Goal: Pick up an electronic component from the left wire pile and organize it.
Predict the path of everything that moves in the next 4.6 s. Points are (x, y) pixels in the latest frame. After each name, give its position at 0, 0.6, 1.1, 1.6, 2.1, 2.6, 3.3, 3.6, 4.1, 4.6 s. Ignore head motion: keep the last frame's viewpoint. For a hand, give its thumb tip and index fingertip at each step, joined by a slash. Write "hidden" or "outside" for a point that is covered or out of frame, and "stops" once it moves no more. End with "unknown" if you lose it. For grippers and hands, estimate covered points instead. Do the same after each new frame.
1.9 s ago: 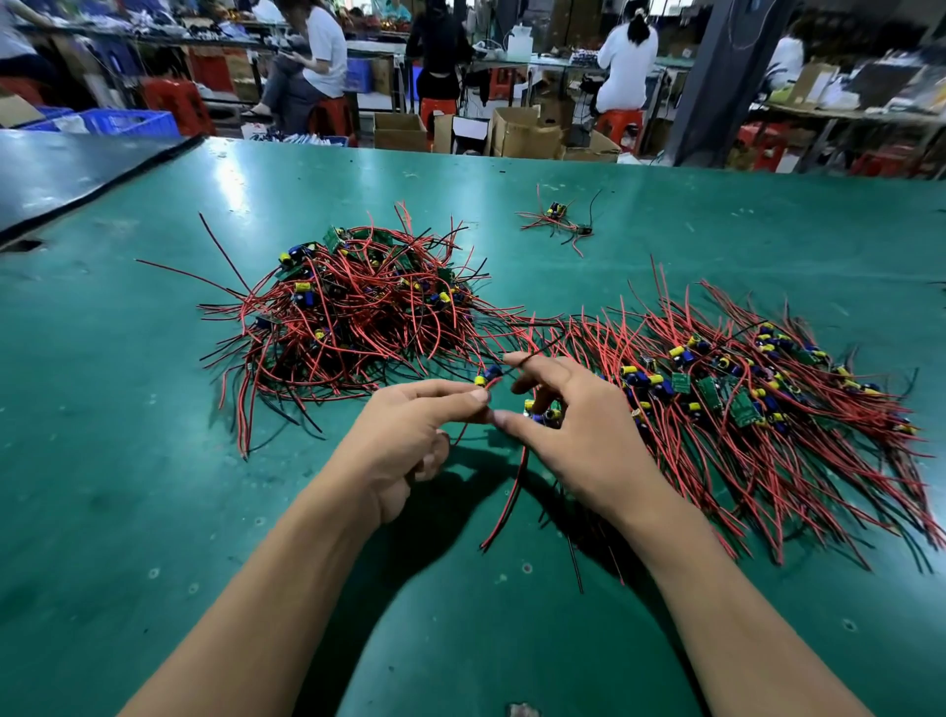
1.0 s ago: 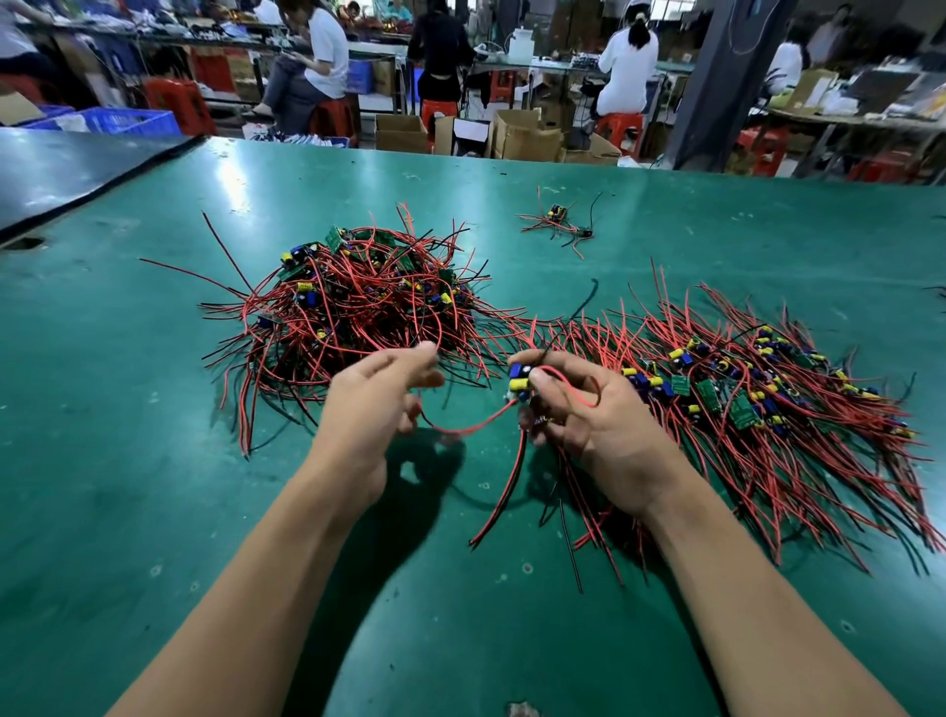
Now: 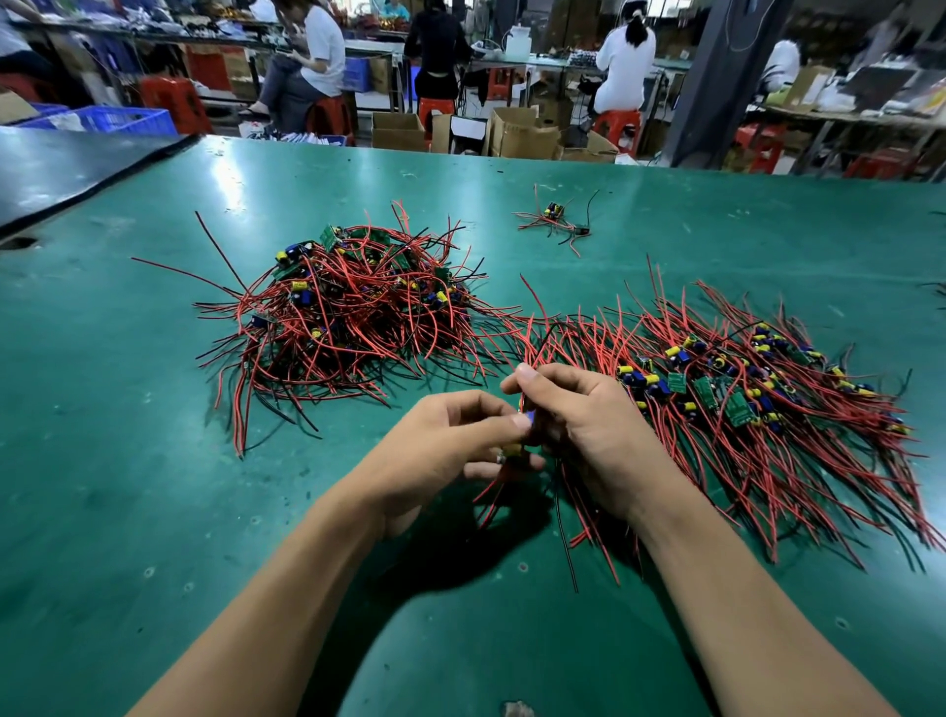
small circuit board with red and black wires: (517, 436) (493, 448) (508, 487) (490, 475) (479, 458) (479, 458) (473, 467) (471, 462) (474, 470) (473, 457)
left hand: (530, 421)/(528, 427) (513, 411)/(526, 427) (544, 456)/(548, 471) (518, 441)/(531, 446) (510, 409)/(520, 427) (525, 422)/(530, 441) (519, 431)/(519, 449) (517, 426)/(521, 444) (523, 436)/(525, 454) (516, 423)/(519, 442)
right hand: (516, 372)/(505, 393) (490, 379)/(476, 414) (547, 348)/(520, 378) (566, 341)/(562, 372) (499, 367)/(473, 391) (554, 335)/(525, 356) (570, 335)/(566, 367) (570, 330)/(539, 357) (567, 333)/(541, 363) (522, 363)/(503, 372)

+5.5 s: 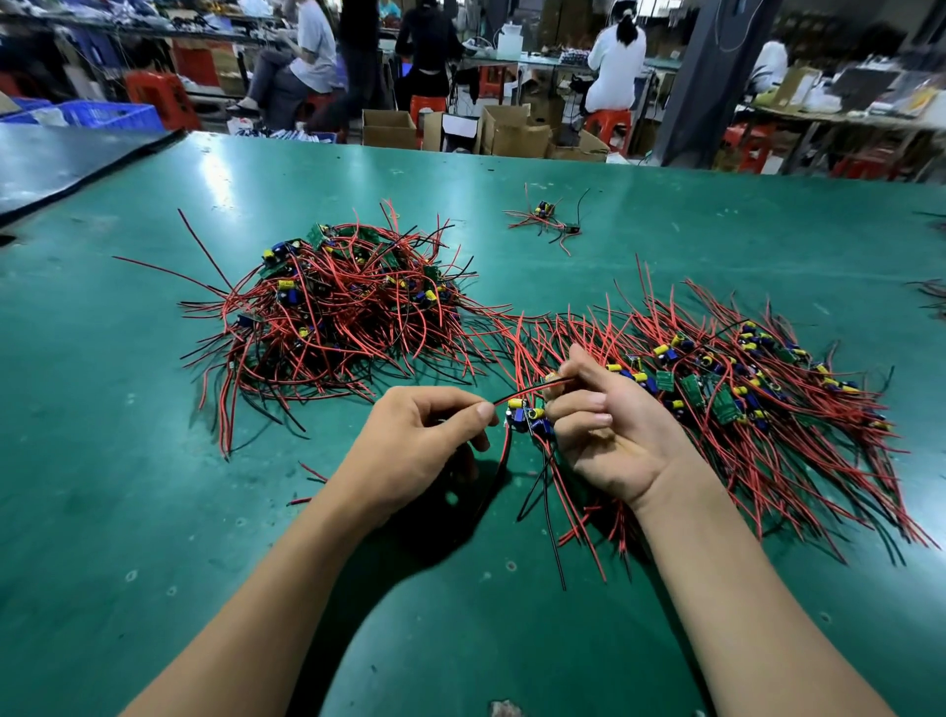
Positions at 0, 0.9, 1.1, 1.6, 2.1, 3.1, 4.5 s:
small circuit board with red and black wires: (460, 458) (446, 422) (436, 392) (438, 360) (508, 355) (480, 450) (481, 454)
left hand: (487, 409)/(492, 427) (459, 375)/(472, 388) (425, 349)/(436, 354) (411, 339)/(418, 344) (480, 374)/(501, 370) (500, 417)/(515, 427) (524, 438)/(522, 450)
right hand: (571, 341)/(569, 370) (512, 374)/(498, 379) (491, 400)/(484, 383) (475, 375)/(468, 383) (551, 331)/(526, 344) (486, 371)/(466, 393) (577, 322)/(559, 374)

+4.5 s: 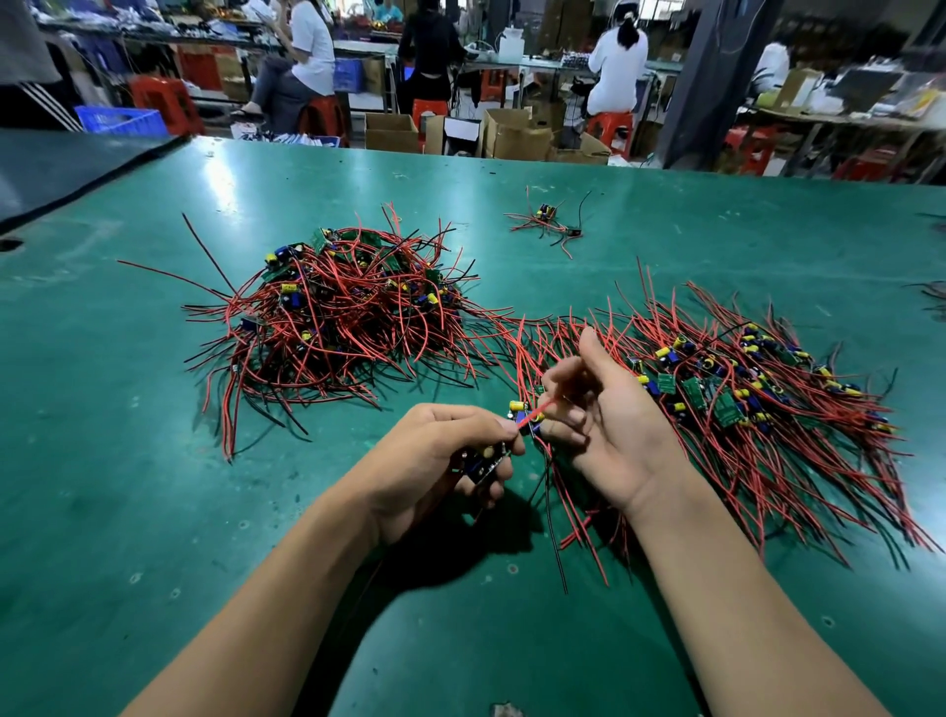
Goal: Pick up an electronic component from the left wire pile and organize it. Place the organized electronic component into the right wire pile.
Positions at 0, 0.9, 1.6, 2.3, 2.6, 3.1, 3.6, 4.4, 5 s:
small circuit board with red and black wires: (480, 461) hidden hidden (482, 409) stops
small circuit board with red and black wires: hidden hidden hidden (422, 330) (422, 330) (397, 347) (404, 370) (454, 365) (503, 442)
left hand: (524, 443)/(522, 455) (521, 410)/(548, 390) (428, 385)/(447, 382) (443, 379)/(446, 369) (419, 373)/(412, 341) (394, 373)/(396, 372) (416, 373)/(411, 353) (455, 355)/(490, 367) (518, 415)/(520, 413)
right hand: (577, 327)/(559, 379) (499, 362)/(496, 362) (440, 315)/(431, 344) (515, 349)/(499, 360) (477, 359)/(479, 338) (397, 374)/(422, 346) (416, 356)/(437, 352) (466, 353)/(451, 342) (513, 357)/(484, 377)

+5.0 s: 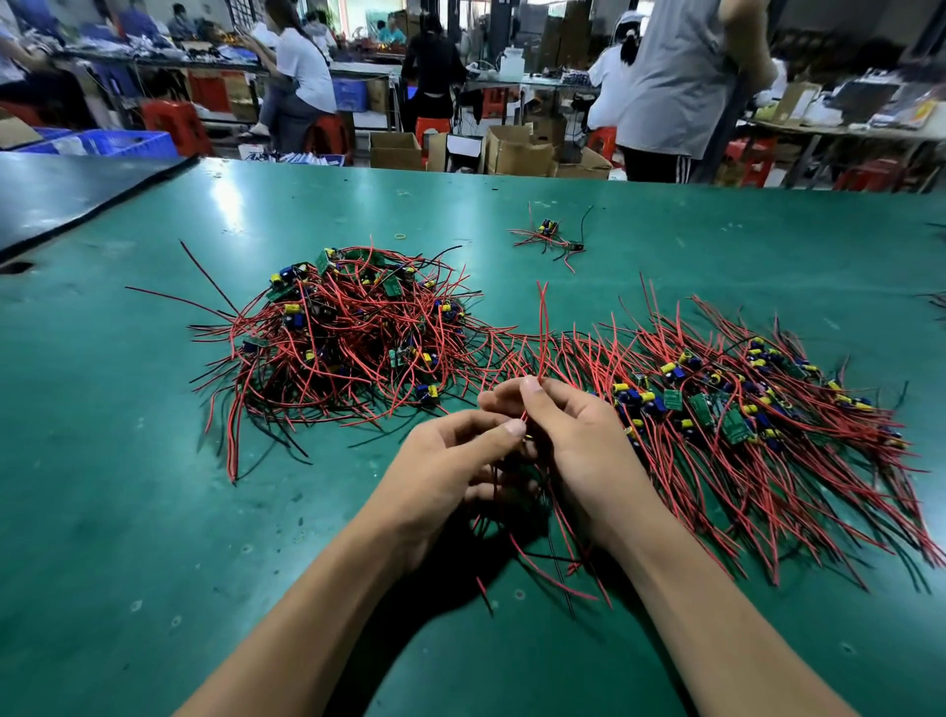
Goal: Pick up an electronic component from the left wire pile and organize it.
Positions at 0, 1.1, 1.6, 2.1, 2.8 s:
small circuit board with red and black wires: (510, 466) (490, 482) (470, 383) (521, 467) (514, 480)
left hand: (524, 436)/(526, 434) (520, 459)/(528, 467) (456, 375)/(453, 373) (522, 438)/(531, 446) (524, 449)/(544, 462)
right hand: (519, 377)/(490, 398) (585, 352)/(559, 370) (500, 383)/(485, 379) (500, 392)/(485, 425) (550, 363)/(535, 382)

